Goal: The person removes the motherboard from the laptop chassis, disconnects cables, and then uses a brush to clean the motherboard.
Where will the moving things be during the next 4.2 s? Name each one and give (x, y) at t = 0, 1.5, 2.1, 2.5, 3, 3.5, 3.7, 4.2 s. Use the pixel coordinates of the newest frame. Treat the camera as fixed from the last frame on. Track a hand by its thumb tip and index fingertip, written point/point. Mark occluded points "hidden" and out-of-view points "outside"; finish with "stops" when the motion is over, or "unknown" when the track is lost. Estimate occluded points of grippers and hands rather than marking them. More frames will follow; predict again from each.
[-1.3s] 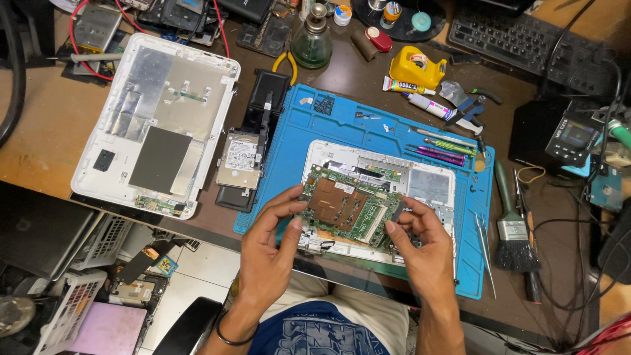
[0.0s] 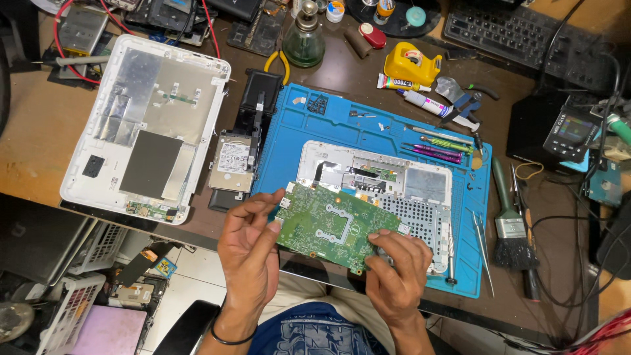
green laptop motherboard: (335, 228) (260, 226) (371, 254) (481, 220) (334, 243) (291, 200) (307, 198) (249, 146)
left hand: (277, 230)/(263, 216) (249, 212)/(249, 208) (385, 260)/(384, 240) (312, 234)/(323, 225) (297, 240)/(305, 229) (252, 222)/(248, 209) (266, 219)/(263, 206) (236, 172)/(214, 147)
right hand: (383, 258)/(369, 265) (462, 284)/(455, 275) (435, 301)/(421, 298) (528, 271)/(515, 280) (394, 241)/(385, 250) (463, 237)/(443, 216) (471, 240)/(455, 220) (455, 247)/(442, 232)

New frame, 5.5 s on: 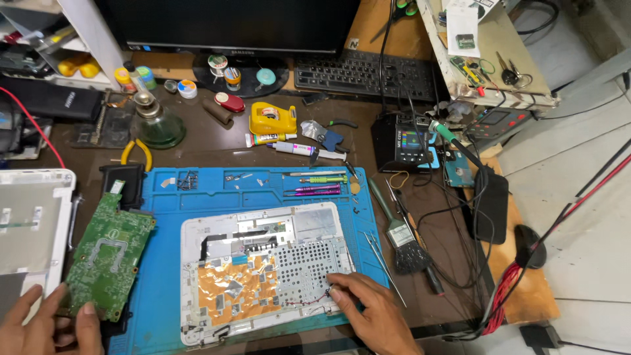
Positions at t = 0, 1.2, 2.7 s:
green laptop motherboard: (108, 256) hidden (131, 254)
long screwdriver with red and black handle: (417, 243) (418, 242) (419, 288)
right hand: (337, 298)/(326, 281) (428, 286)/(431, 266) (420, 340)/(431, 325)

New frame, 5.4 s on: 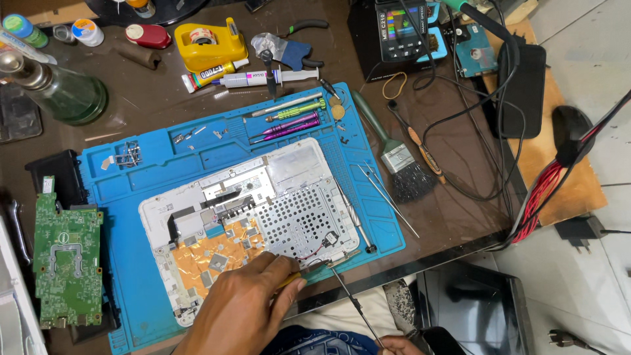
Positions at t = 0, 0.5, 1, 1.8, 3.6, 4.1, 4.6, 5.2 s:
yellow-handled pliers: (290, 279) (290, 282) (289, 283) (290, 281) (323, 282) (315, 287) hidden hidden
left hand: (300, 288)/(298, 282) (301, 294)/(298, 286) (298, 296)/(301, 284) (306, 291)/(302, 278) (330, 288)/(338, 273) (345, 285)/(332, 291) (334, 270)/(336, 307) (319, 266)/(323, 307)

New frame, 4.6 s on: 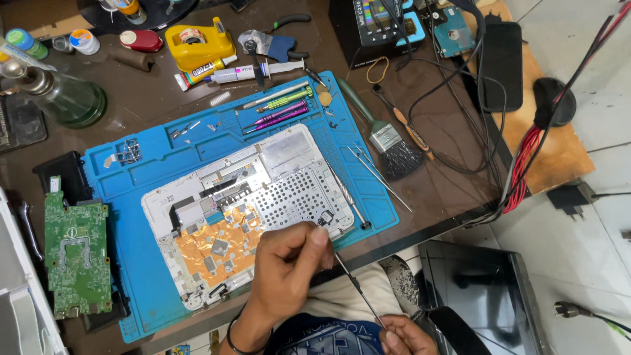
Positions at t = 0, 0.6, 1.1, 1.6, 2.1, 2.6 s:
left hand: (323, 234)/(328, 270) (309, 232)/(317, 273) (308, 228)/(314, 269) (309, 225)/(314, 265) (309, 228)/(316, 267) (310, 229)/(317, 271)
right hand: (385, 340)/(381, 323) (380, 346)/(374, 329) (386, 342)/(378, 333) (379, 335)/(380, 324) (377, 329)/(375, 326) (381, 325)/(368, 326)

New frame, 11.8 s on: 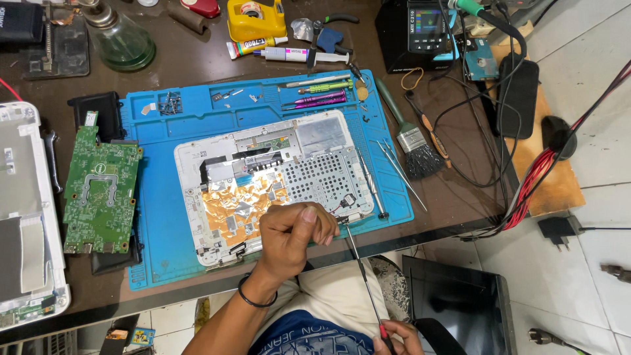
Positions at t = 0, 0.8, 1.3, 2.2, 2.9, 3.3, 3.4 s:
yellow-handled pliers: hidden hidden (305, 182) (296, 172) (302, 189) hidden hidden
long screwdriver with red and black handle: (368, 287) (386, 274) (410, 242) (400, 240) (387, 245) (393, 245) (398, 241)
left hand: (314, 214)/(319, 249) (303, 192)/(309, 229) (280, 143)/(296, 182) (288, 158)/(269, 159) (343, 191)/(344, 192) (295, 177)/(303, 181) (297, 168)/(309, 174)
right hand: (375, 343)/(385, 329) (404, 332)/(406, 314) (428, 291)/(429, 277) (422, 287)/(422, 272) (411, 289)/(412, 274) stops

